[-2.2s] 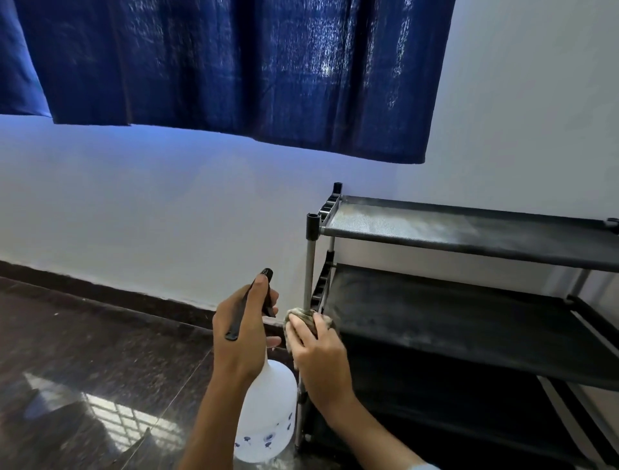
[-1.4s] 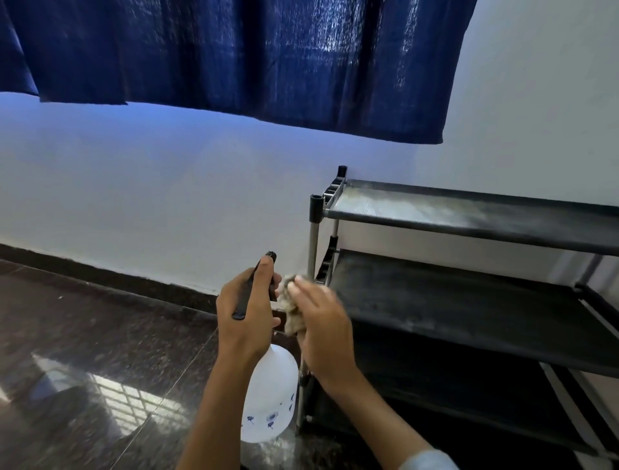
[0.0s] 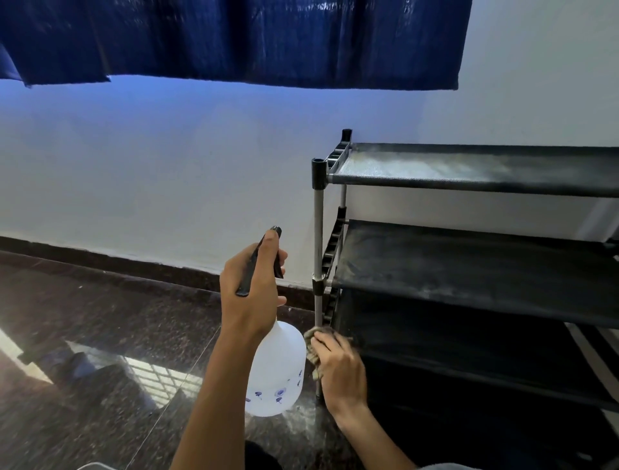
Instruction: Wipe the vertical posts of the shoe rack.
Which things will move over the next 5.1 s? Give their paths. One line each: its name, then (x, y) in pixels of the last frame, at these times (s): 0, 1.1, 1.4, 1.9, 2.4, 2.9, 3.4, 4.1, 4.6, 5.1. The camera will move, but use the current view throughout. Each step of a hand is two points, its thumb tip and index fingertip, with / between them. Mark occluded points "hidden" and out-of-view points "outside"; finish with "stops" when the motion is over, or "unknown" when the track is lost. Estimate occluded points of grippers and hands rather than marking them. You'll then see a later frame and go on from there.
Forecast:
white spray bottle with black trigger: (276, 349) (239, 440) (251, 448) (248, 447) (261, 452) (265, 465) (262, 466) (263, 468) (282, 443) (525, 412)
beige striped cloth: (315, 347) (309, 315) (311, 366) (318, 379) (314, 390) (316, 384) (315, 386) (315, 415) (403, 392) outside
left hand: (266, 230)/(289, 258) (275, 324)/(281, 368) (279, 349)/(285, 385) (279, 350)/(281, 386) (279, 353)/(294, 389) (280, 369)/(294, 402) (274, 374)/(289, 406) (275, 371)/(289, 407) (304, 343)/(314, 384) outside/(615, 323)
right hand: (315, 375)/(310, 346) (319, 317)/(305, 304) (319, 380)/(306, 360) (327, 391)/(313, 379) (328, 403)/(313, 381) (326, 392)/(311, 379) (324, 393)/(312, 379) (327, 416)/(316, 399) (401, 384)/(387, 382) outside

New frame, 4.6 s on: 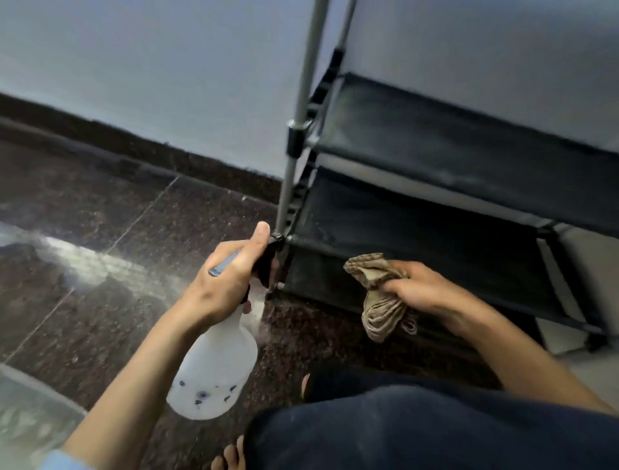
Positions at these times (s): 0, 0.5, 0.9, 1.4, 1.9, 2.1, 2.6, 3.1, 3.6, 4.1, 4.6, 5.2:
white spray bottle with black trigger: (221, 347) hidden hidden hidden outside outside outside outside outside outside outside outside
beige striped cloth: (380, 296) outside outside outside outside outside outside outside outside outside outside outside
right hand: (378, 287)/(363, 284) outside unknown

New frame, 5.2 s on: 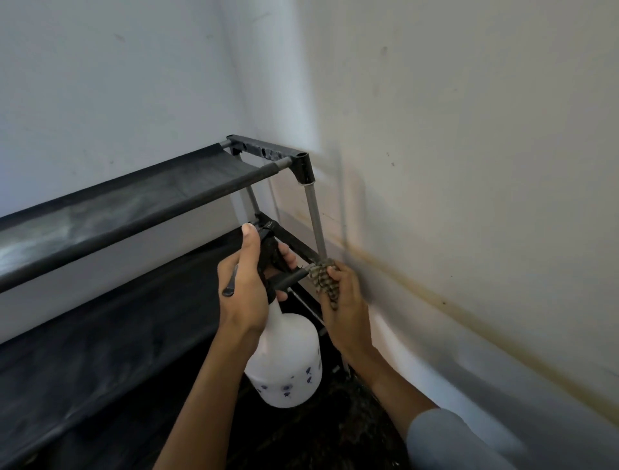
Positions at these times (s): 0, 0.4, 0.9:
beige striped cloth: (324, 279) (317, 255) (333, 291)
left hand: (247, 218)/(294, 250) (260, 210)/(304, 242) (241, 214)/(286, 237)
right hand: (322, 291)/(327, 271) (311, 264)/(328, 236) (323, 297)/(342, 277)

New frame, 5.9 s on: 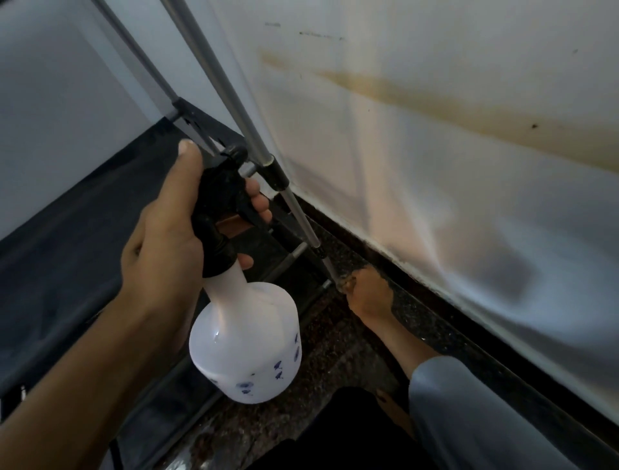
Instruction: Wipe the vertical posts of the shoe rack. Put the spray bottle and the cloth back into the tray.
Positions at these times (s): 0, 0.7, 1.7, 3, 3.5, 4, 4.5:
white spray bottle with black trigger: (238, 310) (174, 314) outside hidden hidden outside outside
beige striped cloth: (348, 285) outside (213, 267) outside outside outside outside
left hand: (187, 145)/(257, 183) (84, 118)/(192, 160) unknown
right hand: (354, 281)/(353, 284) outside (157, 204)/(145, 263) unknown

